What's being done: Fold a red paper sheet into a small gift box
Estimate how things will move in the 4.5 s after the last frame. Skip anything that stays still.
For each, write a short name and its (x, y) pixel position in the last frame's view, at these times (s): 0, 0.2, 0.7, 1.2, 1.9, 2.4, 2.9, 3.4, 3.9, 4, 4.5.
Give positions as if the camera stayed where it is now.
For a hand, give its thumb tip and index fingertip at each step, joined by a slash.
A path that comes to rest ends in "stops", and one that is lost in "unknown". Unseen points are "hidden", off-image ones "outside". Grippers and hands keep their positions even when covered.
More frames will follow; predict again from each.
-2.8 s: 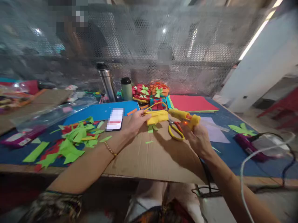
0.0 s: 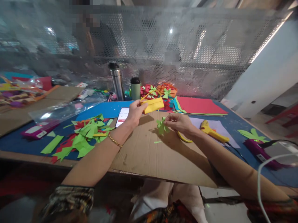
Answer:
yellow paper gift box with handle: (153, 105) (163, 113) (166, 120) (169, 120) (171, 121) (171, 121) (171, 121) (170, 120) (171, 119) (171, 119) (170, 115)
green paper bow: (162, 125) (170, 125) (177, 120) (173, 122) (172, 122) (172, 122) (173, 122) (170, 121) (170, 119) (171, 119) (169, 116)
left hand: (150, 104)/(147, 103) (159, 110)/(157, 108) (166, 117)/(165, 114) (168, 118)/(166, 116) (169, 119)/(168, 116) (169, 120)/(168, 117) (169, 118)/(168, 116) (165, 116)/(165, 114) (164, 113)/(164, 113) (165, 114)/(165, 114) (164, 117)/(163, 117)
right hand: (161, 122)/(167, 125) (171, 121)/(175, 125) (181, 118)/(181, 121) (175, 119)/(177, 123) (175, 119)/(177, 124) (175, 120)/(178, 124) (179, 116)/(182, 121) (186, 112)/(187, 112) (177, 125)/(178, 118) (178, 123)/(180, 116) (182, 114)/(182, 115)

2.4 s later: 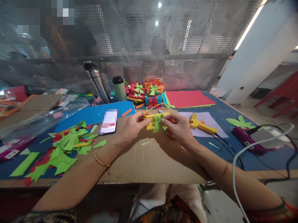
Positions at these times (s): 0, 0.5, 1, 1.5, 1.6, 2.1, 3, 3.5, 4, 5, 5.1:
yellow paper gift box with handle: (156, 120) (156, 121) (155, 120) (155, 119) (156, 118) (155, 114) (155, 115) (157, 114) (152, 115) (158, 147) (158, 147)
green paper bow: (157, 121) (158, 121) (156, 120) (155, 119) (155, 118) (154, 114) (153, 117) (157, 115) (151, 117) (146, 142) (146, 141)
left hand: (153, 119)/(153, 116) (152, 118)/(153, 115) (149, 116)/(150, 113) (148, 113)/(148, 112) (149, 114)/(150, 114) (149, 117)/(149, 116) (149, 117)/(150, 114) (147, 116)/(150, 114) (144, 118)/(145, 117) (152, 140)/(150, 140) (152, 139)/(151, 139)
right hand: (159, 118)/(164, 122) (162, 114)/(168, 119) (169, 110)/(173, 109) (161, 124)/(163, 116) (162, 122)/(165, 114) (166, 111)/(168, 111) (162, 118)/(165, 120) (165, 119)/(167, 119) (163, 124)/(165, 120) (168, 122)/(161, 122) (168, 121)/(161, 122)

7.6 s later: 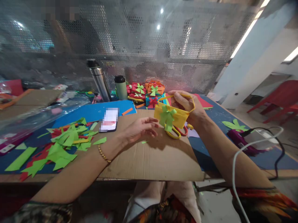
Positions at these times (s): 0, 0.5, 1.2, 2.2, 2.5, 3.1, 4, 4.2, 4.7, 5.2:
yellow paper gift box with handle: (171, 116) (169, 126) (135, 70) (139, 90) stops
green paper bow: (168, 116) (165, 125) (135, 71) (139, 90) stops
red paper sheet: (201, 102) (201, 102) (201, 102) (201, 102) (201, 102) (201, 102) (193, 100) (191, 97) (187, 89) (181, 78)
left hand: (157, 128)/(159, 124) (157, 120)/(160, 123) (125, 69)/(127, 72) (136, 86)/(133, 87) unknown
right hand: (172, 93)/(168, 96) (167, 112)/(164, 109) (182, 105)/(180, 103) (178, 110)/(176, 109) (177, 109)/(176, 109) (203, 86)/(205, 98) (172, 109)/(176, 108) unknown

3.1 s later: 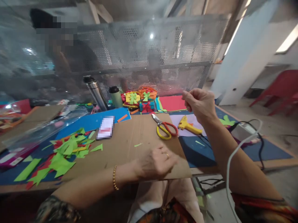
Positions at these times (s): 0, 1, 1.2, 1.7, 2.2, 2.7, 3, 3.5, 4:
red paper sheet: (173, 103) (184, 101) (181, 99) (175, 92) (165, 83) (117, 154) (104, 156) (29, 153) outside
left hand: (176, 163)/(176, 164) (175, 164)/(169, 166) (177, 167)/(169, 168) (179, 170)/(170, 171) (174, 165)/(165, 166) (123, 181)/(132, 171) (69, 180)/(70, 176) (7, 193)/(6, 192) unknown
right hand: (180, 90)/(185, 99) (166, 111)/(170, 110) unknown

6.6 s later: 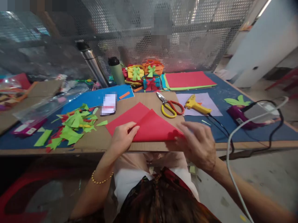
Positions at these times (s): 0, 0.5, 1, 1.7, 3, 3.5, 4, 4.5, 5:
red paper sheet: (145, 125) (147, 122) (148, 121) (149, 120) (150, 120) (150, 121) (149, 122) stops
left hand: (138, 126)/(137, 131) (137, 120)/(136, 124) (139, 118)/(138, 122) (141, 116)/(137, 121) (142, 117)/(137, 121) (141, 117)/(137, 120) (141, 117)/(138, 120) (139, 120)/(137, 122) (139, 119)/(138, 121)
right hand: (176, 136)/(173, 124) (163, 148)/(162, 133) (164, 147)/(162, 133) (164, 147)/(165, 133) (184, 130)/(183, 130) (187, 132)/(182, 130) (184, 144)/(183, 133) stops

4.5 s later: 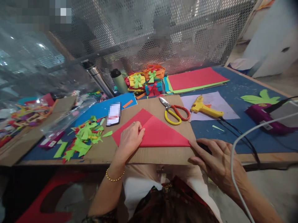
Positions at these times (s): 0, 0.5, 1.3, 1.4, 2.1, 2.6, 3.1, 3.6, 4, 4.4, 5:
red paper sheet: (150, 131) (151, 131) (151, 130) (151, 130) (151, 132) (153, 131) (156, 129) (155, 129) (148, 114) (148, 112) (145, 111)
left hand: (142, 129)/(141, 131) (143, 128)/(141, 129) (143, 127)/(147, 120) (143, 126)/(147, 120) (143, 126)/(150, 122) (143, 128)/(152, 122) (144, 128)/(151, 124) (143, 129)/(151, 121) (105, 117)/(112, 108) (125, 112)/(127, 107) (119, 113)/(120, 111)
right hand: (192, 154)/(189, 143) (193, 154)/(190, 142) (196, 157)/(194, 145) (196, 156)/(194, 145) (198, 156)/(193, 146) (161, 123)/(157, 122) (151, 117)/(155, 113) (149, 118)/(154, 117) (155, 102)/(165, 103) (159, 102)/(170, 102) (158, 99)/(168, 99)

